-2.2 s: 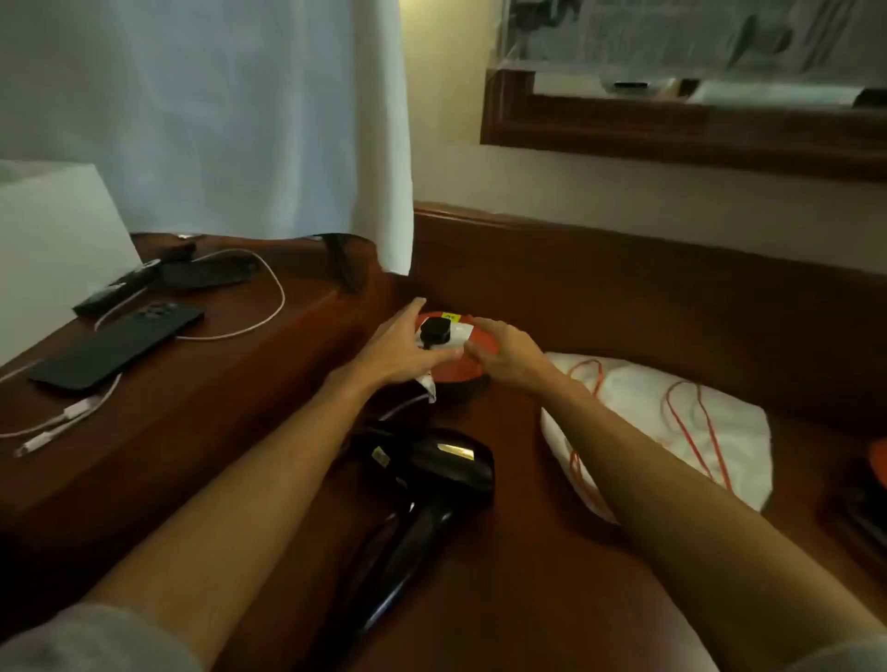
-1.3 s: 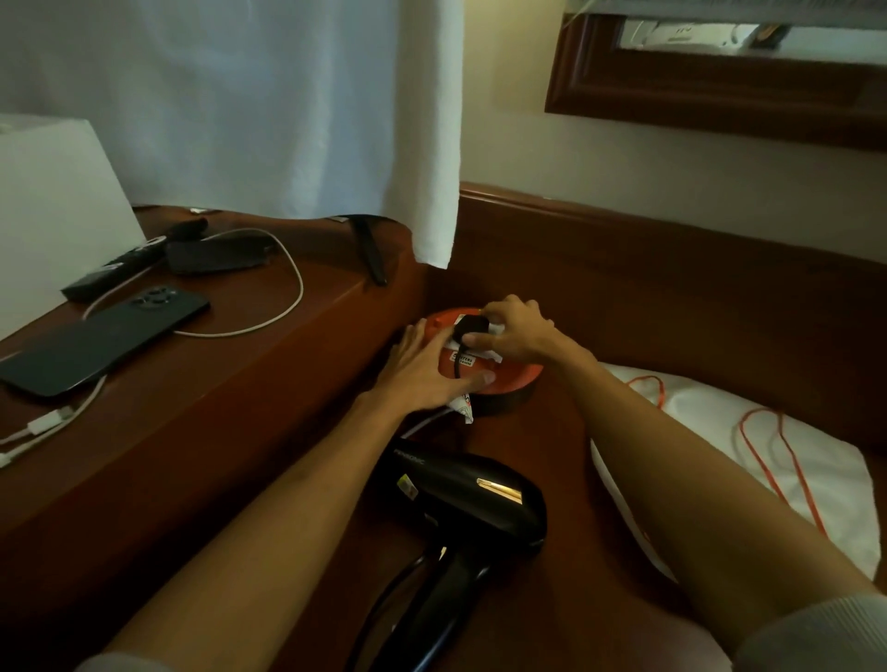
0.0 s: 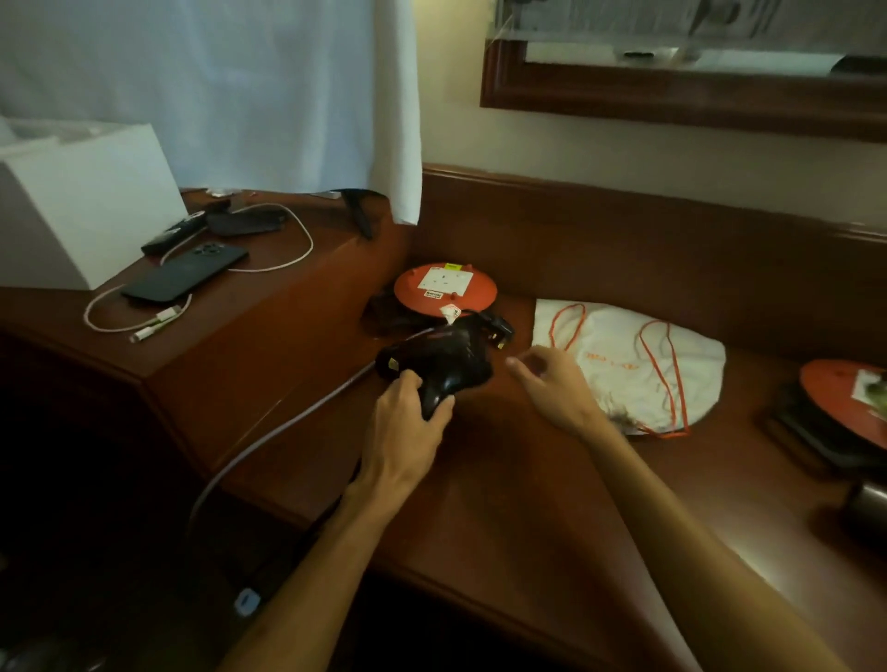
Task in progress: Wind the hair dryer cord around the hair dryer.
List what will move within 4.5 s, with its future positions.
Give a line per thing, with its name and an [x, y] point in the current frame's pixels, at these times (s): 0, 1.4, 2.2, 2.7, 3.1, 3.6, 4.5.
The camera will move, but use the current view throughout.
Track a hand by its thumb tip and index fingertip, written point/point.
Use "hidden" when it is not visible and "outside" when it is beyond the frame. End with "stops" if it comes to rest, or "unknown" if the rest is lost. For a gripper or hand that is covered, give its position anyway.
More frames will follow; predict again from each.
black hair dryer with cord: [437, 367] [470, 312] [478, 389] [465, 432] [456, 422] [442, 395] [478, 445]
left hand: [450, 396]/[432, 388] [578, 496]/[564, 504] [516, 403]/[520, 388] [522, 430]/[503, 418] [501, 393]/[489, 392] [454, 366]/[454, 368] [514, 415]/[509, 403]
right hand: [505, 358]/[511, 371] [521, 350]/[525, 324] [546, 388]/[534, 404] [536, 441]/[523, 422] [536, 411]/[550, 421] [522, 436]/[507, 446] [545, 425]/[521, 432]

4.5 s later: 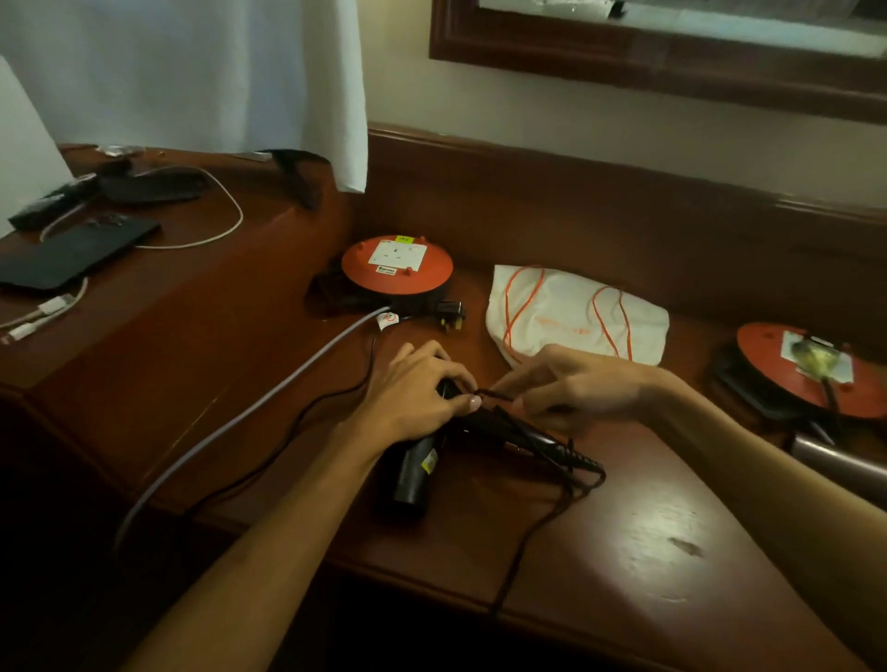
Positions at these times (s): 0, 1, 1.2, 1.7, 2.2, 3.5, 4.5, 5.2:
black hair dryer with cord: [443, 427] [420, 405] [425, 427] [437, 434] [445, 443] [431, 431] [411, 440] [413, 437]
left hand: [483, 396]/[476, 383] [435, 376]/[434, 373] [454, 400]/[448, 393] [475, 397]/[478, 381] [502, 406]/[490, 408] [448, 386]/[465, 390] [459, 419]/[449, 366] [451, 396]/[452, 375]
right hand: [518, 406]/[493, 414] [507, 442]/[460, 423] [490, 402]/[492, 407] [478, 376]/[483, 394] [489, 397]/[495, 422] [523, 437]/[507, 450] [445, 385]/[476, 392] [518, 376]/[530, 387]

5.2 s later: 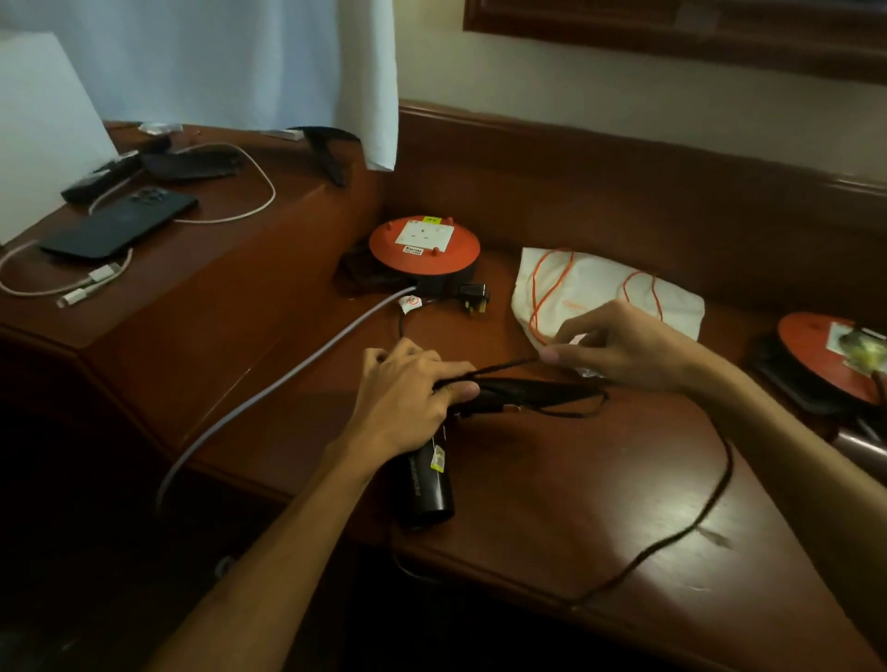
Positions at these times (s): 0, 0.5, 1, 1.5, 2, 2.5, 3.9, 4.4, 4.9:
black hair dryer with cord: [437, 413] [433, 403] [437, 435] [441, 427] [435, 418] [433, 438] [432, 418] [423, 421] [423, 447]
left hand: [476, 374]/[477, 353] [477, 385]/[467, 361] [494, 432]/[482, 351] [494, 402]/[486, 371] [482, 401]/[472, 374] [482, 437]/[481, 387] [476, 390]/[474, 352] [461, 398]/[463, 371] [476, 442]/[469, 402]
right hand: [545, 355]/[556, 368] [492, 431]/[478, 420] [479, 384]/[508, 395] [527, 370]/[568, 381] [510, 464]/[487, 473] [496, 426]/[519, 436] [572, 362]/[598, 386] [505, 474]/[473, 451] [482, 427]/[484, 434]

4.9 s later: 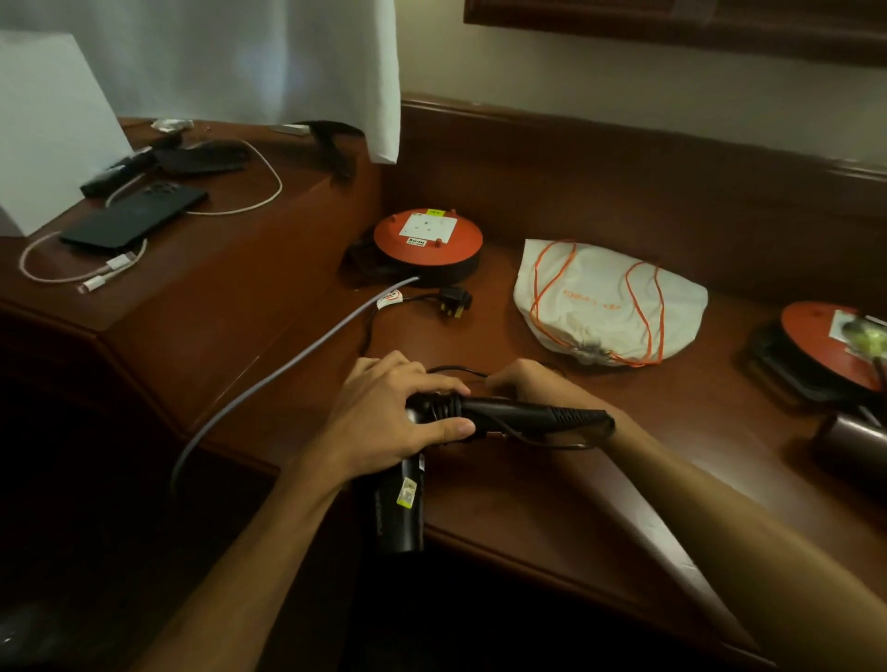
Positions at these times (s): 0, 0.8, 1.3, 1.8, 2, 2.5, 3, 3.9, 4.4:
black hair dryer with cord: [423, 427] [420, 439] [427, 418] [417, 421] [413, 431] [408, 436] [396, 407] [401, 411] [406, 415]
left hand: [473, 421]/[468, 385] [485, 410]/[481, 370] [464, 379]/[465, 363] [458, 404]/[453, 370] [459, 424]/[458, 383] [478, 417]/[477, 371] [442, 372]/[447, 349] [466, 392]/[461, 352] [466, 374]/[456, 361]
right hand: [482, 411]/[483, 417] [497, 375]/[539, 377] [539, 416]/[507, 405] [480, 439]/[467, 422] [483, 417]/[510, 420] [469, 391]/[480, 409] [469, 412]/[485, 437] [455, 359]/[458, 377] [454, 360]/[480, 366]

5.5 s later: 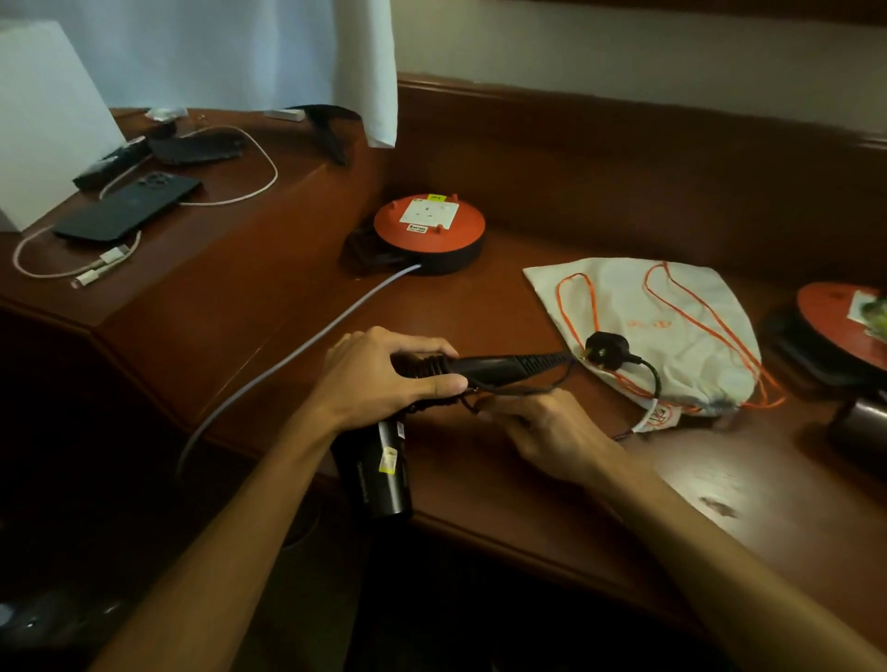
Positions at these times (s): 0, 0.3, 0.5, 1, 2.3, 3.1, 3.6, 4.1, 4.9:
black hair dryer with cord: [399, 402] [394, 405] [399, 411] [409, 412] [407, 389] [401, 363] [397, 371] [417, 405] [417, 396]
white bag with orange drawstrings: [651, 331] [650, 331] [649, 319] [646, 312] [652, 322] stops
left hand: [467, 378]/[460, 351] [454, 394]/[454, 359] [466, 401]/[464, 359] [476, 386]/[474, 338] [463, 350]/[454, 330] [410, 311]/[412, 299] [422, 325]/[422, 311] [491, 390]/[465, 318] [488, 346]/[468, 337]
right hand: [491, 415]/[476, 411] [483, 389]/[490, 387] [479, 377]/[510, 376] [458, 340]/[478, 357] [477, 382]/[488, 397] [437, 342]/[439, 306] [481, 359]/[511, 392] [463, 328]/[501, 332] [483, 365]/[490, 382]

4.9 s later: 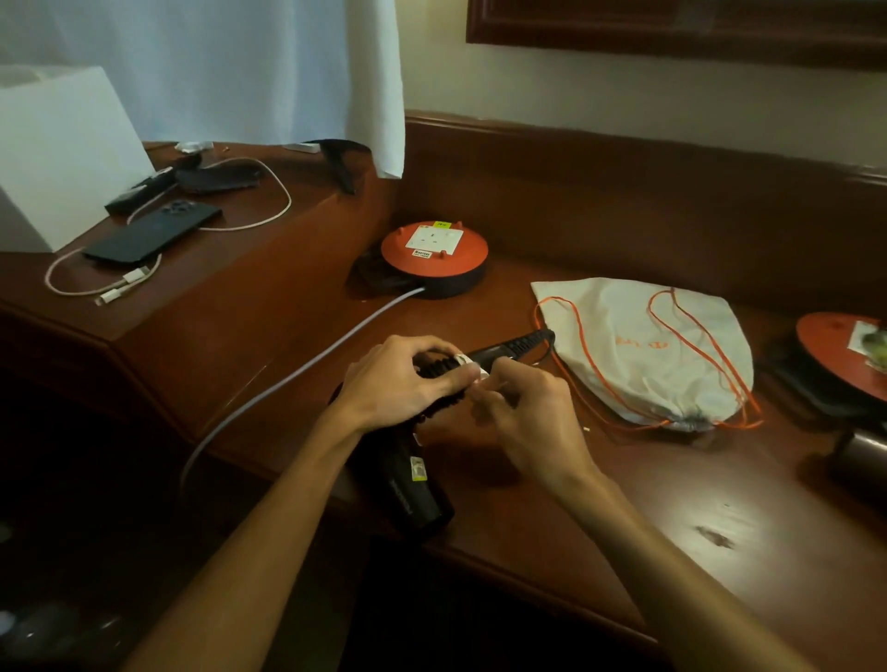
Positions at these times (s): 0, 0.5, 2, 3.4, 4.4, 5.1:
black hair dryer with cord: [412, 416] [412, 411] [419, 404] [421, 412] [442, 356] [439, 331]
left hand: [480, 368]/[463, 360] [475, 369]/[451, 350] [483, 363]/[451, 353] [484, 408]/[477, 353] [526, 401]/[480, 349] [450, 380]/[454, 334]
right hand: [476, 386]/[482, 403] [552, 393]/[537, 437] [522, 360]/[508, 343] [517, 442]/[519, 371] [484, 327]/[480, 284] [469, 329]/[469, 293]

